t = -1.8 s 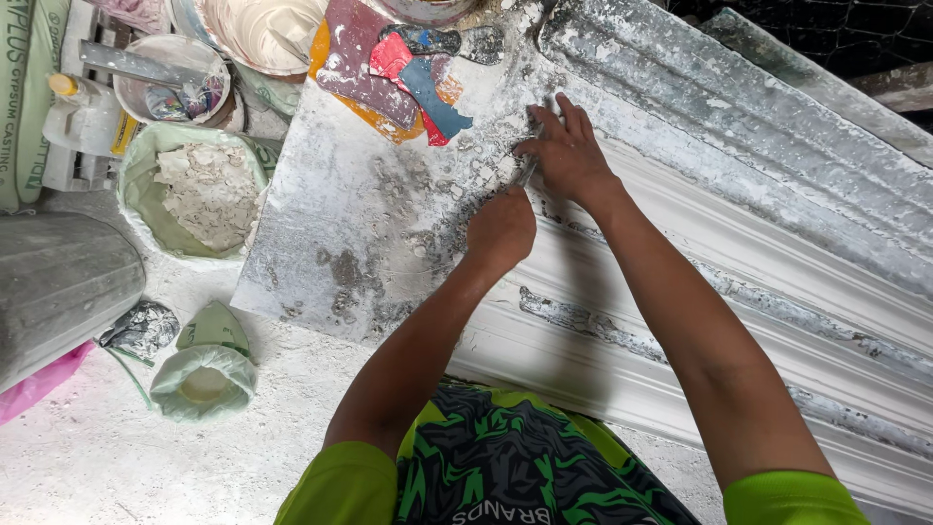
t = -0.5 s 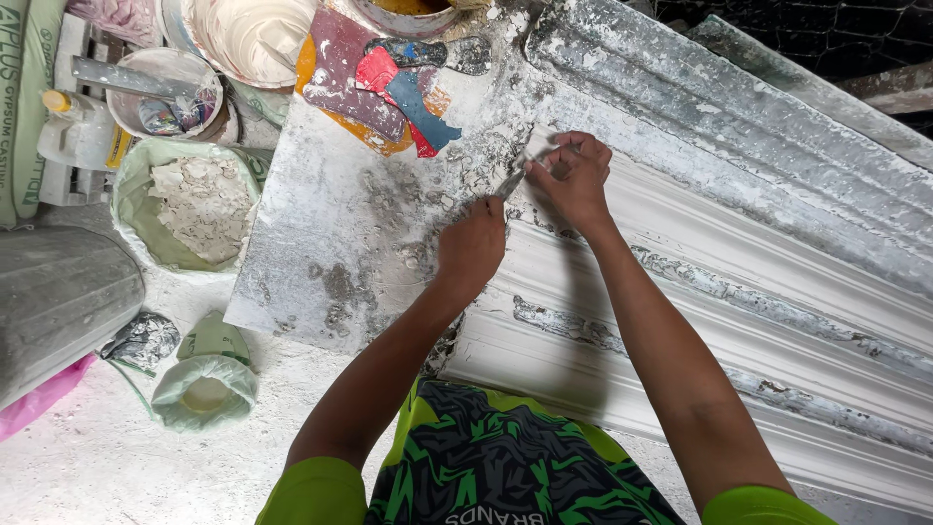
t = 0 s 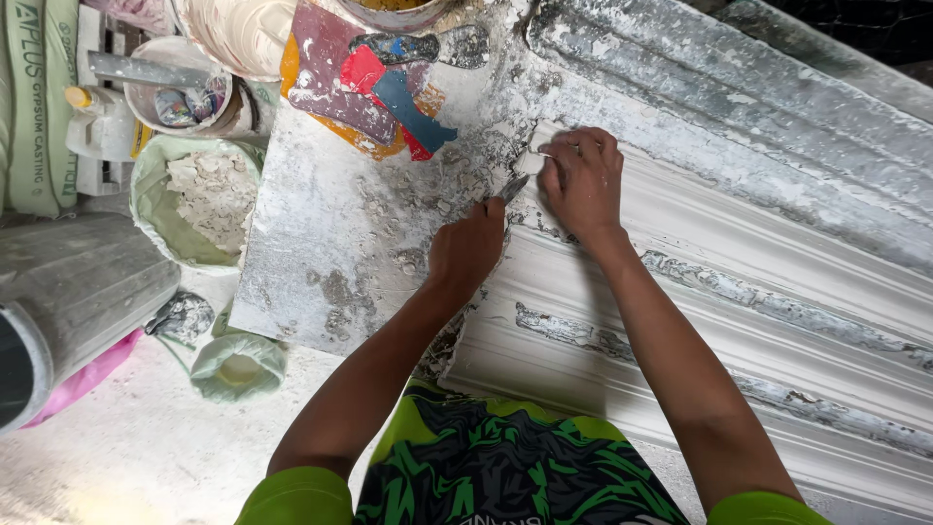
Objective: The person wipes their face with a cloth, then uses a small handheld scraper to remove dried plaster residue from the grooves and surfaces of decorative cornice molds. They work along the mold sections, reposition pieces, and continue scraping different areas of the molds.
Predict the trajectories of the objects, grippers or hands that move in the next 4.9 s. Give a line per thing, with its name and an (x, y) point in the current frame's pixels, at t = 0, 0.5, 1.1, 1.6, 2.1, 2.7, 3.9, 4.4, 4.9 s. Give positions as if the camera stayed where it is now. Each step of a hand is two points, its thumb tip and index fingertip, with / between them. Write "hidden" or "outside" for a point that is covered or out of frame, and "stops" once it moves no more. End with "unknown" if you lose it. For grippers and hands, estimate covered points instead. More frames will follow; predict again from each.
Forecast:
small metal scraper with purple handle: (510, 191) (515, 162) (517, 165) (500, 194) (495, 120) (461, 209) (234, 197) (366, 259) (562, 338)
left hand: (494, 222)/(486, 214) (500, 198)/(497, 197) (499, 200)/(494, 192) (537, 169)/(531, 157) (504, 134)/(494, 117) (448, 241)/(456, 219) (258, 214)/(235, 181) (373, 273)/(386, 252) (573, 363)/(561, 328)
right hand: (548, 167)/(546, 156) (551, 158)/(555, 157) (553, 176)/(558, 172) (550, 180)/(556, 178) (549, 174)/(562, 169) (557, 171)/(569, 165) (528, 232)/(529, 214) (540, 291)/(535, 281) (578, 369)/(579, 324)

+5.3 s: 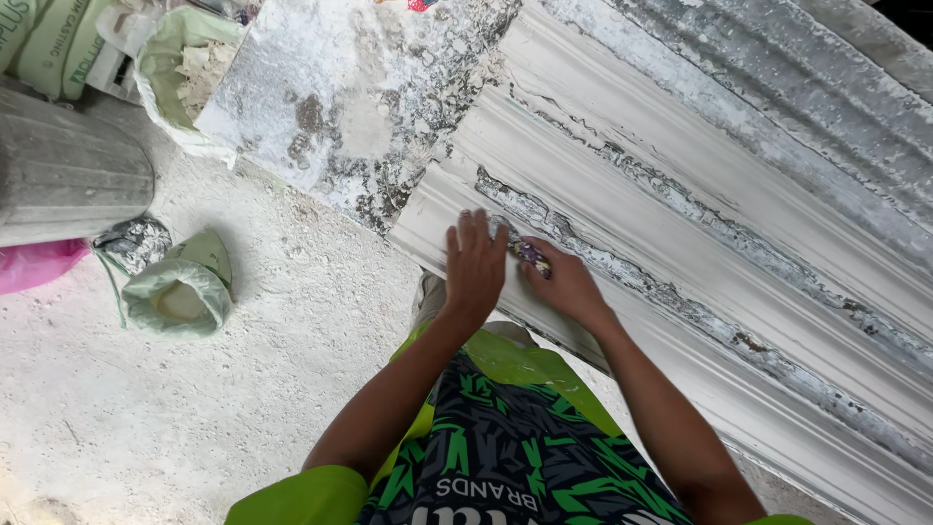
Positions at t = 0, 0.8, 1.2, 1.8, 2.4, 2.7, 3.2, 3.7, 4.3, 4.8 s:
small metal scraper with purple handle: (519, 248) (539, 254) (517, 233) (367, 203) (334, 261) (313, 214) (313, 300) (362, 200) (488, 225) (510, 242)
left hand: (495, 252)/(497, 223) (510, 247)/(505, 235) (483, 224)/(480, 211) (359, 221)/(376, 224) (339, 258)/(328, 258) (328, 258)/(304, 209) (324, 327)/(323, 274) (345, 230)/(344, 200) (441, 215)/(467, 210) (466, 213)/(500, 222)
right hand: (525, 269)/(526, 240) (535, 267)/(533, 238) (509, 244)/(503, 219) (409, 298)/(395, 239) (510, 295)/(506, 278) (472, 292)/(472, 277) (504, 324)/(508, 309) (518, 335)/(525, 322) (564, 366)/(591, 353) (594, 379)/(634, 402)

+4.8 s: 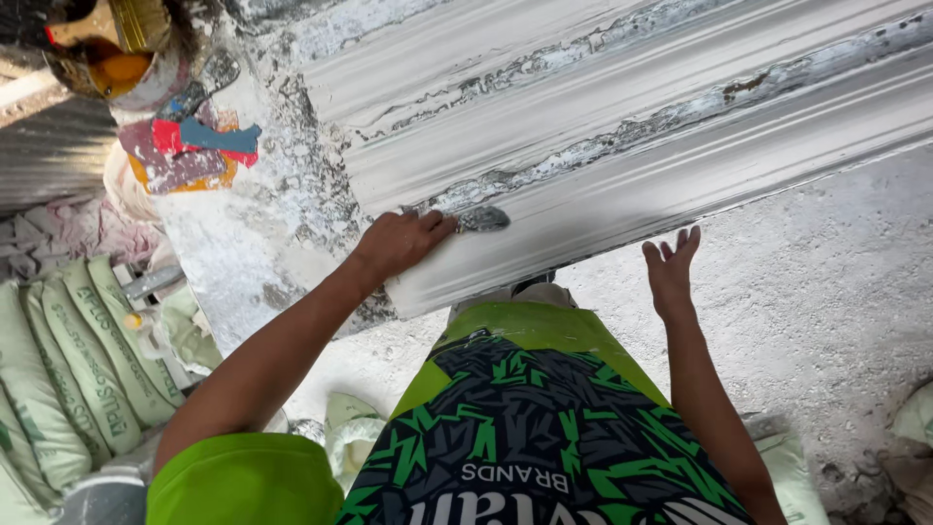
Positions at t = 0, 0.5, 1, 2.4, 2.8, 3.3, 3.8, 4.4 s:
small metal scraper with purple handle: (474, 220) (588, 182) (578, 185) outside outside outside outside outside
left hand: (424, 237)/(452, 216) (554, 195)/(569, 184) (538, 193)/(557, 179) outside outside outside outside outside
right hand: (644, 239)/(698, 219) (651, 233)/(674, 216) (683, 230)/(692, 221) outside outside outside outside outside

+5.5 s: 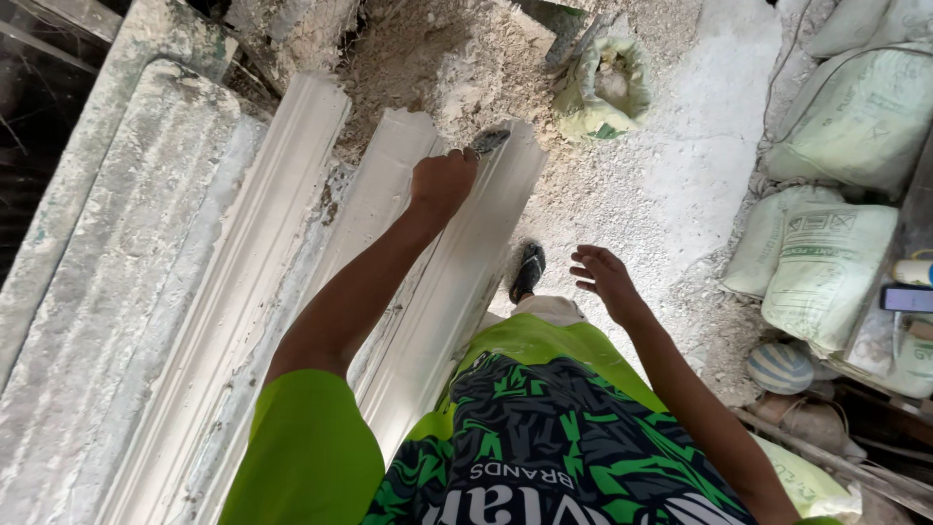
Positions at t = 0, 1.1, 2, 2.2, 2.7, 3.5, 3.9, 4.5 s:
small metal scraper with purple handle: (485, 143) (588, 264) (492, 298) (496, 303) (586, 247) (585, 174) (586, 171) (568, 168)
left hand: (459, 175)/(460, 157) (574, 285)/(566, 272) (476, 328)/(476, 314) (475, 326)/(474, 314) (477, 275)/(479, 259) (486, 223)/(466, 204) (489, 228)/(466, 211) (476, 209)/(450, 201)
right hand: (583, 250)/(575, 242) (586, 307)/(571, 291) (490, 306)/(500, 306) (494, 313)/(505, 315) (602, 269)/(598, 257) (590, 176)/(578, 167) (597, 174)/(582, 166) (586, 167)/(572, 161)

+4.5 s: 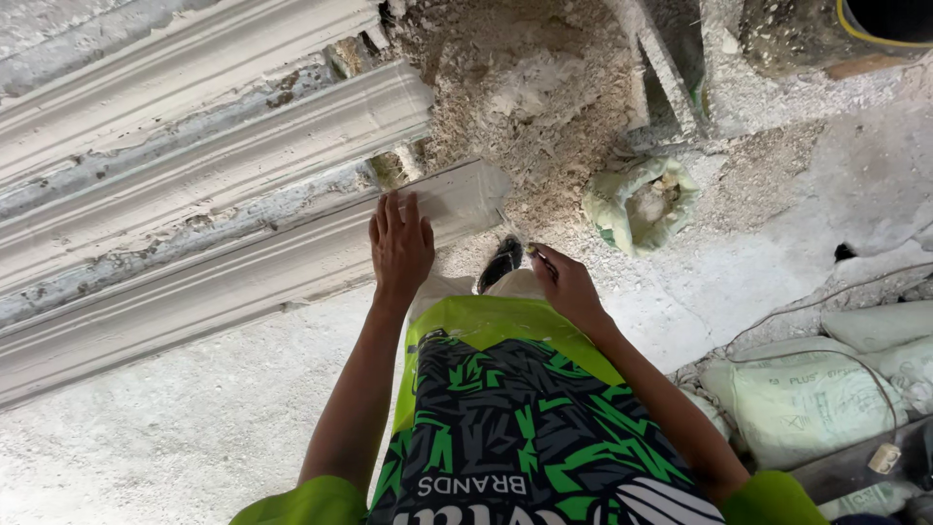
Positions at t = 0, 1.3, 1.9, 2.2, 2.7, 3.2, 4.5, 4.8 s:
small metal scraper with purple handle: (532, 249) (528, 234) (534, 228) (533, 229) (512, 216) (509, 209) (509, 198) (513, 195)
left hand: (426, 214)/(412, 187) (421, 198)/(404, 175) (419, 193)/(398, 169) stops
right hand: (544, 263)/(542, 247) (535, 251)/(535, 235) (539, 249)/(538, 237) (536, 249)/(535, 237) (523, 240)/(527, 230) (522, 237)/(526, 226) (521, 220)/(527, 218) (526, 214)/(530, 211)

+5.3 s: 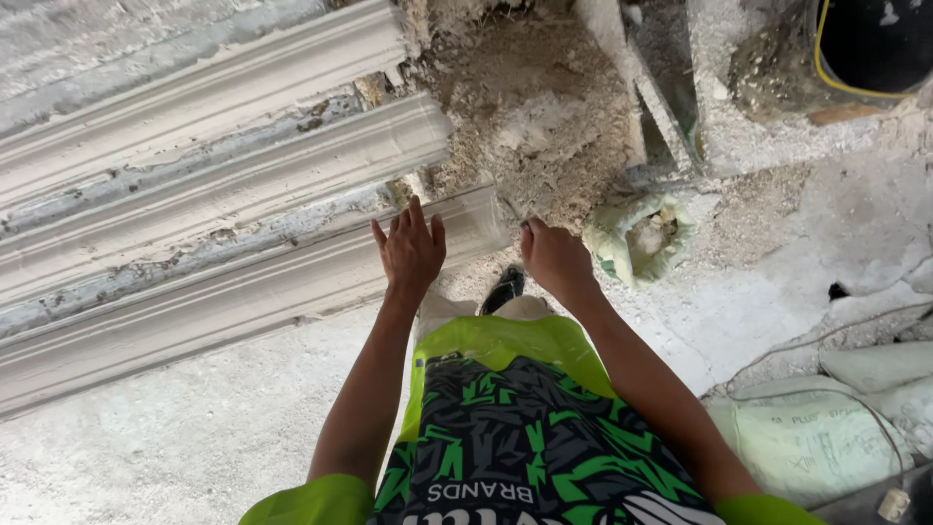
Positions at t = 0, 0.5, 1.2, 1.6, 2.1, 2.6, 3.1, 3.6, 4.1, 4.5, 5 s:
small metal scraper with purple handle: (516, 216) (531, 213) (522, 206) (538, 181) (480, 169) (472, 162) (464, 148) (480, 147) (464, 121) (468, 115) (471, 101)
left hand: (436, 211)/(412, 190) (436, 209)/(412, 190) (438, 209)/(411, 188) (438, 208)/(414, 189) (398, 194)/(363, 170) (395, 188)/(362, 160) (376, 150)/(350, 126) (375, 148)/(354, 132) (376, 146)/(352, 131) (362, 133)/(335, 116) (327, 120)/(304, 114)
right hand: (529, 235)/(534, 233) (534, 223)/(535, 220) (531, 211)/(532, 207) (550, 202)/(550, 193) (483, 180)/(481, 170) (486, 181)/(487, 176) (483, 168)/(486, 166) (479, 154)/(483, 153) (470, 135)/(473, 135) (470, 133)/(472, 132) (482, 117)/(488, 110)

